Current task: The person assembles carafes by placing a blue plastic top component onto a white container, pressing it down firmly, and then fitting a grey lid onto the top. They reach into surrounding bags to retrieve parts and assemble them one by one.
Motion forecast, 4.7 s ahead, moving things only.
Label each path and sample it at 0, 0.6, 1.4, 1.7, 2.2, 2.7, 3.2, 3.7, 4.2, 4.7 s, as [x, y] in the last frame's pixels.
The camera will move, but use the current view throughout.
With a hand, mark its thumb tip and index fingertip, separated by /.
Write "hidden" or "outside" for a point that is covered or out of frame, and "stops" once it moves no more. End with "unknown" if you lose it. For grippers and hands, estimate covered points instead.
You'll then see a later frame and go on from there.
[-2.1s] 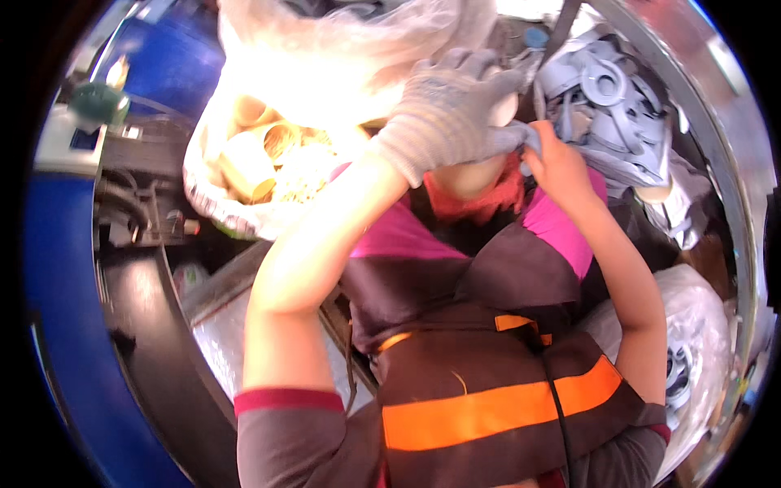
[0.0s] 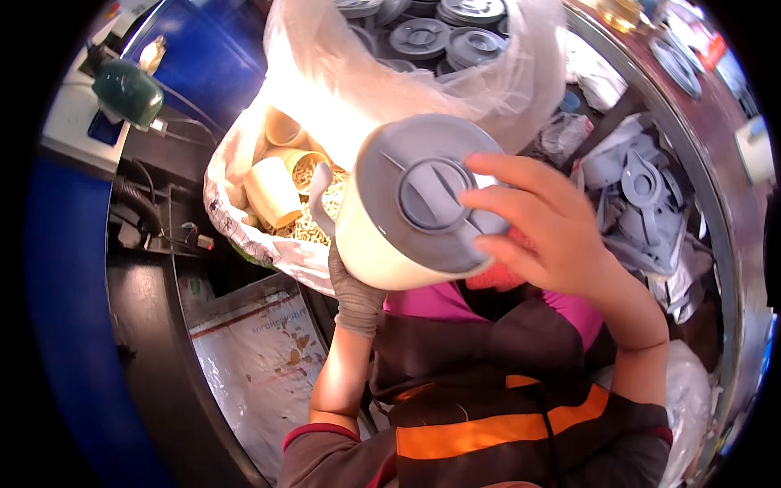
cream carafe with blue handled top: [390, 232] [448, 247] [488, 275] [668, 238] hidden hidden hidden hidden hidden hidden
round grey lid: [433, 193] [531, 245] [569, 295] hidden hidden hidden hidden hidden hidden hidden
cream carafe body: hidden hidden hidden hidden hidden hidden [213, 368] [274, 353] [278, 366] [355, 292]
left hand: [334, 243]/[359, 220] [357, 238]/[382, 229] [399, 246]/[407, 230] [439, 184]/[456, 165] [440, 234]/[442, 227] [334, 298]/[338, 297] [259, 355]/[238, 346] [284, 364]/[252, 356] [263, 347]/[253, 346] [359, 353]/[351, 333]
right hand: [487, 245]/[476, 193] [533, 276]/[546, 212] [582, 227]/[566, 215] [741, 297]/[723, 289] unknown

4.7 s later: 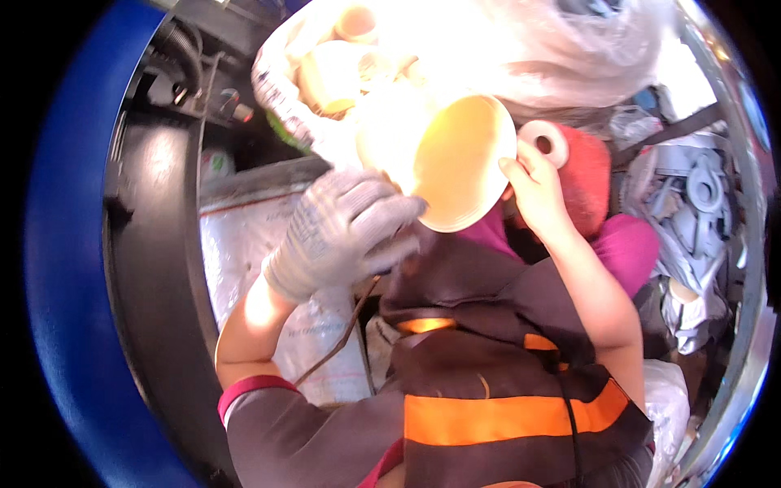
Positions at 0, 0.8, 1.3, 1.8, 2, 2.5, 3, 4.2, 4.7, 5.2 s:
cream carafe body: [433, 156] [617, 217] [554, 312] [563, 300] [579, 314] [562, 320] [583, 326] [568, 306] [583, 329] [578, 312]
cream plastic sprue: hidden [583, 179] [558, 263] hidden hidden hidden hidden hidden hidden hidden
blue carafe top with handle: hidden hidden hidden hidden hidden [595, 456] [683, 371] hidden [662, 436] [614, 244]
left hand: [406, 238]/[409, 206] [547, 234]/[555, 208] [554, 297]/[557, 267] [446, 96]/[435, 61] [556, 233]/[547, 229] [573, 243]/[582, 252] [586, 252]/[597, 265] [576, 232]/[586, 244] [591, 256]/[598, 267] [593, 244]/[604, 243]
right hand: [500, 164]/[493, 145] [587, 236]/[579, 229] [578, 280]/[571, 270] [594, 273]/[586, 267] [601, 284]/[601, 273] [601, 455]/[608, 454] [710, 356]/[693, 355] [690, 402]/[690, 396] [680, 454]/[678, 442] [633, 274]/[630, 248]

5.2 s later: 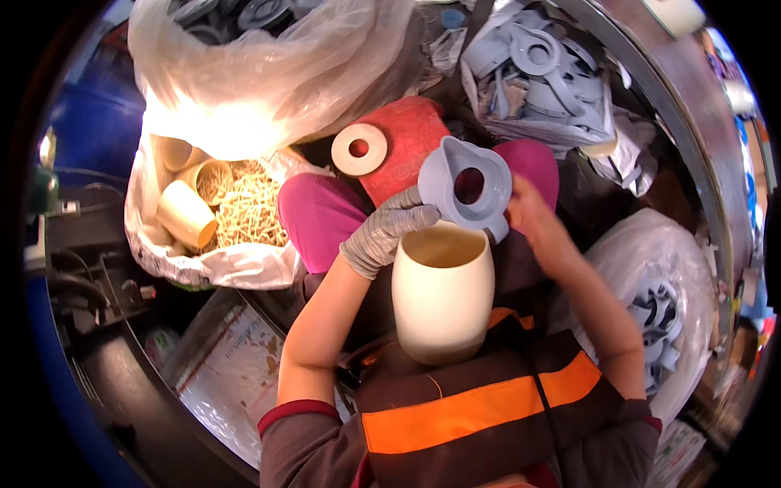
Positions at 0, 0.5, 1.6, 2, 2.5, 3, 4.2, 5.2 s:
blue carafe top with handle: [466, 185] [443, 196] [434, 215] [455, 181] [459, 185] [447, 195] [448, 204] [454, 200]
left hand: [435, 211]/[459, 191] [380, 174]/[431, 173] [427, 232]/[437, 203] [414, 231]/[424, 220] [412, 214]/[435, 200] [378, 186]/[435, 189] [426, 214]/[447, 198] [410, 198]/[448, 192]
right hand: [506, 195]/[493, 169] [492, 180]/[477, 181] [475, 206]/[466, 191] [500, 180]/[491, 188] [504, 179]/[491, 184] [493, 178]/[484, 184] [492, 184]/[484, 188] [494, 187]/[488, 190]

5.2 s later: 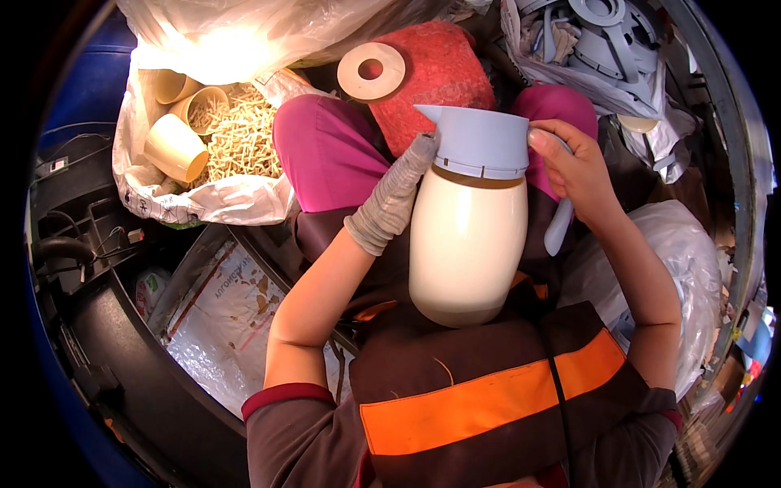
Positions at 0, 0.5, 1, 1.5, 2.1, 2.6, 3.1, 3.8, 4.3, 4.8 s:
wooden ring block: [371, 71] [371, 71] [371, 71] [387, 62] outside outside [485, 5] [385, 71] stops
cream carafe body: [466, 249] [468, 255] [467, 256] [469, 257] [440, 79] [439, 92] [429, 107] [510, 135] [360, 130] [294, 94]
blue carafe top with handle: [481, 142] [480, 155] [473, 156] [486, 162] [451, 14] [428, 57] [476, 58] [429, 61] [258, 133] [230, 148]
left hand: [428, 131]/[474, 131] [469, 160]/[481, 138] [476, 179]/[477, 135] [414, 60]/[392, 45] outside [473, 7]/outside [525, 32]/outside [399, 37]/[403, 34] [230, 129]/[266, 109] [209, 143]/[238, 113]
right hand: [533, 135]/[523, 137] [530, 150]/[520, 142] [517, 151]/[507, 150] [535, 181]/[518, 168] [510, 54]/[510, 7] [503, 79]/[517, 61] [501, 81]/[512, 62] [490, 42]/[484, 29] outside outside

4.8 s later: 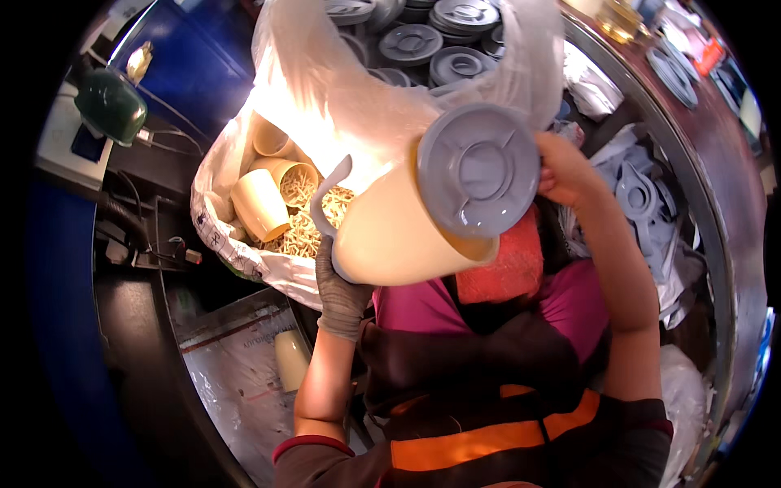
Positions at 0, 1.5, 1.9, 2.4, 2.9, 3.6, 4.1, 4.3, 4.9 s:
cream carafe body: [403, 229] [455, 298] [522, 326] hidden hidden hidden hidden hidden hidden
blue carafe top with handle: [338, 250] [376, 274] [468, 294] hidden hidden hidden hidden hidden hidden
round grey lid: [478, 170] [552, 326] [590, 356] hidden hidden hidden hidden hidden hidden
cream carafe body: [292, 360] [292, 360] [292, 360] [292, 360] [279, 352] [470, 375] [454, 366] [532, 360] [580, 403]
cream plastic sprue: hidden hidden hidden hidden [265, 318] [487, 323] hidden hidden hidden
left hand: [322, 238]/[351, 223] [368, 253]/[396, 249] [470, 328]/[474, 298] [274, 262]/[271, 266] [280, 325]/[272, 333] [476, 367]/[487, 323] [274, 229]/[276, 219] [441, 300]/[444, 274] [524, 306]/[510, 313]
right hand: [522, 127]/[512, 136] [529, 349]/[544, 287] [585, 281]/[551, 289] unknown

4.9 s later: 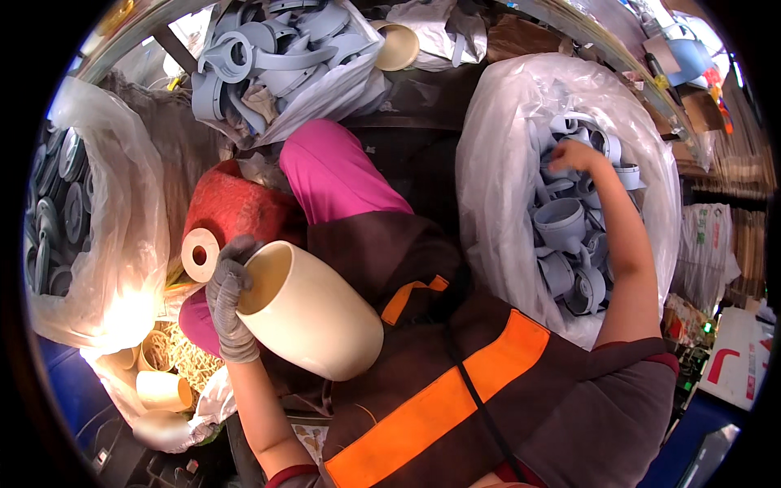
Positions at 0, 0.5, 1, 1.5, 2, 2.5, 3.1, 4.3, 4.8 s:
wooden ring block: [200, 255] [200, 255] [200, 255] [200, 255] [200, 255] [200, 255] [200, 255] [201, 247] [126, 247]
cream carafe body: [310, 312] [293, 317] [300, 323] [279, 345] [297, 345] [298, 348] [301, 352] [298, 250] [195, 282]
blue carafe top with handle: [559, 171] [556, 128] [305, 189] [229, 223] [249, 279] [252, 286] [256, 294] [248, 159] [189, 240]
left hand: [229, 275]/[246, 283] [245, 267]/[263, 247] [281, 251]/[289, 240] [230, 284]/[242, 263] [206, 291]/[238, 256] [209, 327]/[245, 269] [248, 321]/[248, 280] [229, 238]/[193, 225] [157, 238]/[115, 202]
right hand: [549, 161]/[554, 152] [536, 104]/[555, 111] [222, 179]/[248, 161] [258, 178]/[255, 178] [245, 242]/[252, 242] [258, 245]/[259, 243] [266, 252]/[263, 246] [282, 122]/[313, 133] [202, 236]/[189, 208]

